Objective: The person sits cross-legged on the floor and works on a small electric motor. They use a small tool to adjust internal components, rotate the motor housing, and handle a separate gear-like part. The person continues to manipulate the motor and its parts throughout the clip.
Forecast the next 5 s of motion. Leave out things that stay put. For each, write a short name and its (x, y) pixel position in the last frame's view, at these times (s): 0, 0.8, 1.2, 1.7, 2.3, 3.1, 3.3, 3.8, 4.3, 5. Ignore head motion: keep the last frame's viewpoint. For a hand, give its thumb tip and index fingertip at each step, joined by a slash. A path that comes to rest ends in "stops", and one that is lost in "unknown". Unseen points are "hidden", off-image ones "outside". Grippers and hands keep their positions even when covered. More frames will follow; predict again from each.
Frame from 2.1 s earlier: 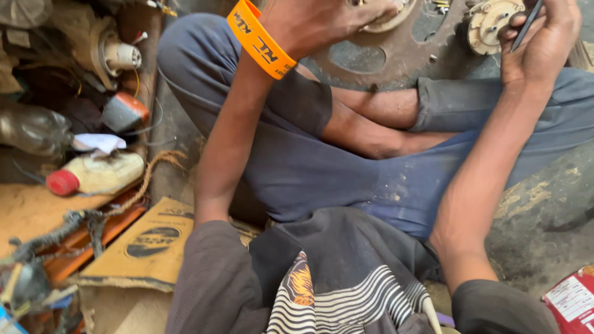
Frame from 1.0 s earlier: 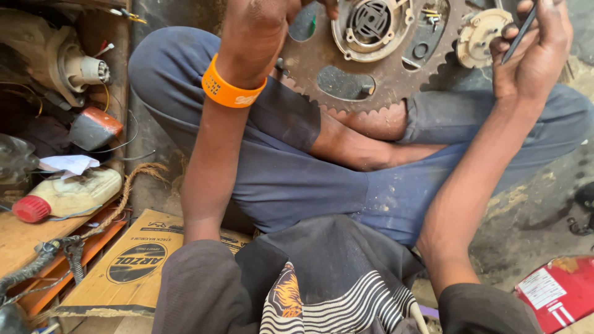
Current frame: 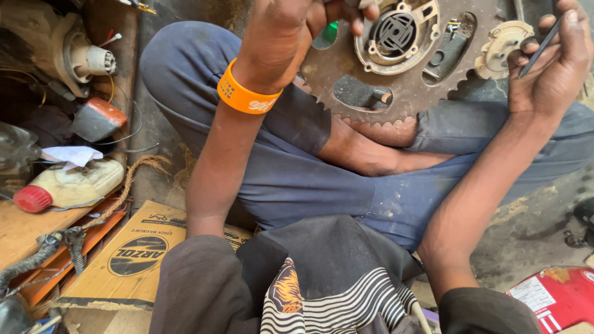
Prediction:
small metal plate with bearing: (357, 3) (366, 10) (368, 12) (369, 18) (380, 26) (390, 41) stops
left hand: outside outside/(359, 0) outside/(361, 3) (354, 8)/(363, 22) (404, 38)/(374, 22) (393, 72)/(397, 11) unknown
right hand: (573, 30)/(561, 25) (568, 28)/(556, 23) (570, 28)/(557, 23) (562, 36)/(550, 35) (555, 41)/(544, 43) (556, 42)/(543, 44) (555, 42)/(541, 47) (554, 42)/(542, 44) (553, 46)/(541, 49) (555, 49)/(541, 50)

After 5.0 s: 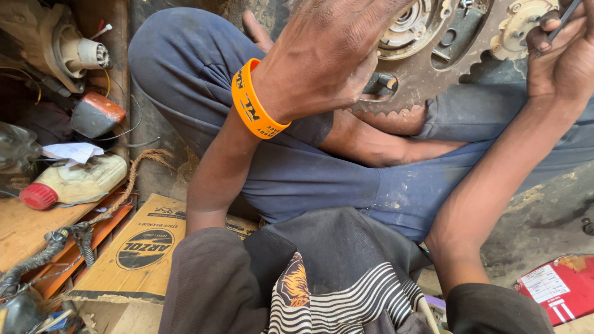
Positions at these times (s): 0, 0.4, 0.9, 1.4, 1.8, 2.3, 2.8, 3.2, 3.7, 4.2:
left hand: (366, 49)/outside (383, 55)/outside (382, 58)/outside (377, 62)/outside (384, 60)/outside (383, 59)/outside (377, 63)/(402, 1) (378, 64)/(402, 2) (380, 60)/outside (409, 58)/outside
right hand: (593, 13)/(577, 16) (588, 19)/(574, 20) outside/(578, 15) (593, 18)/(575, 19) outside/(579, 19) (590, 18)/(577, 17) outside/(579, 18) outside/(580, 20) (591, 27)/(573, 24) outside/(577, 23)

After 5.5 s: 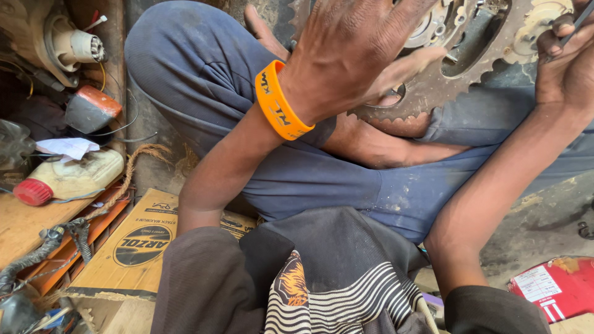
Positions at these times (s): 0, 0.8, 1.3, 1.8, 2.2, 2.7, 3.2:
small metal plate with bearing: (423, 24) (415, 24) (414, 26) (414, 27) (412, 27) (410, 29) (412, 24)
left hand: (423, 63)/outside (383, 57)/(421, 1) (379, 60)/(419, 2) (376, 63)/(417, 3) (383, 65)/(410, 7) (400, 71)/(417, 2) (388, 72)/(409, 3)
right hand: outside/(589, 23) outside/(590, 29) outside/(585, 40) outside/(582, 45) outside/(580, 45) outside/(584, 36) outside/(584, 40)

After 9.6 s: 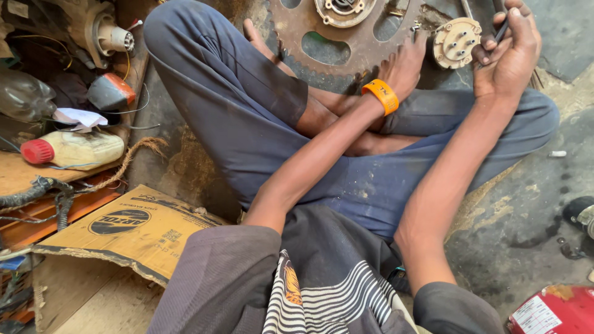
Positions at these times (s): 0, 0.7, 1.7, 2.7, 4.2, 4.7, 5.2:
red electric motor with round metal flange: (345, 7) outside outside (400, 36) (415, 30) (460, 60) (463, 88)
small metal plate with bearing: (415, 32) (403, 26) stops
left hand: (412, 60)/(421, 37) (327, 0)/outside (351, 20)/outside (339, 60)/(319, 3) outside (387, 30)/outside (452, 75)/(430, 7)
right hand: (518, 15)/(512, 9) outside (388, 38)/(387, 34) (432, 61)/(410, 30) (399, 38)/(439, 6) (472, 83)/(458, 51) (437, 108)/(420, 80)

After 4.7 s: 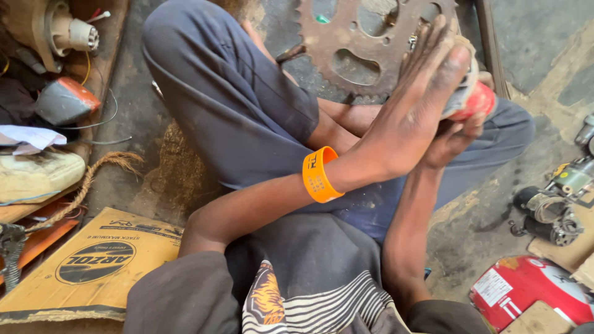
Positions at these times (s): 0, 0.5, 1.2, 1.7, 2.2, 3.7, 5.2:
red electric motor with round metal flange: (466, 85) (474, 112) (488, 113) (479, 118) (458, 112) (444, 120) (439, 117)
left hand: (458, 80)/(447, 32) (559, 148)/(524, 69) (481, 126)/(495, 92) (464, 127)/(485, 93) (442, 122)/(460, 67) (433, 118)/(440, 75) (429, 107)/(425, 98)
right hand: (487, 114)/(469, 79) (448, 133)/(434, 106) (439, 123)/(434, 101) (448, 119)/(429, 90) (436, 110)/(423, 80) (404, 99)/(410, 70) (427, 118)/(401, 92)

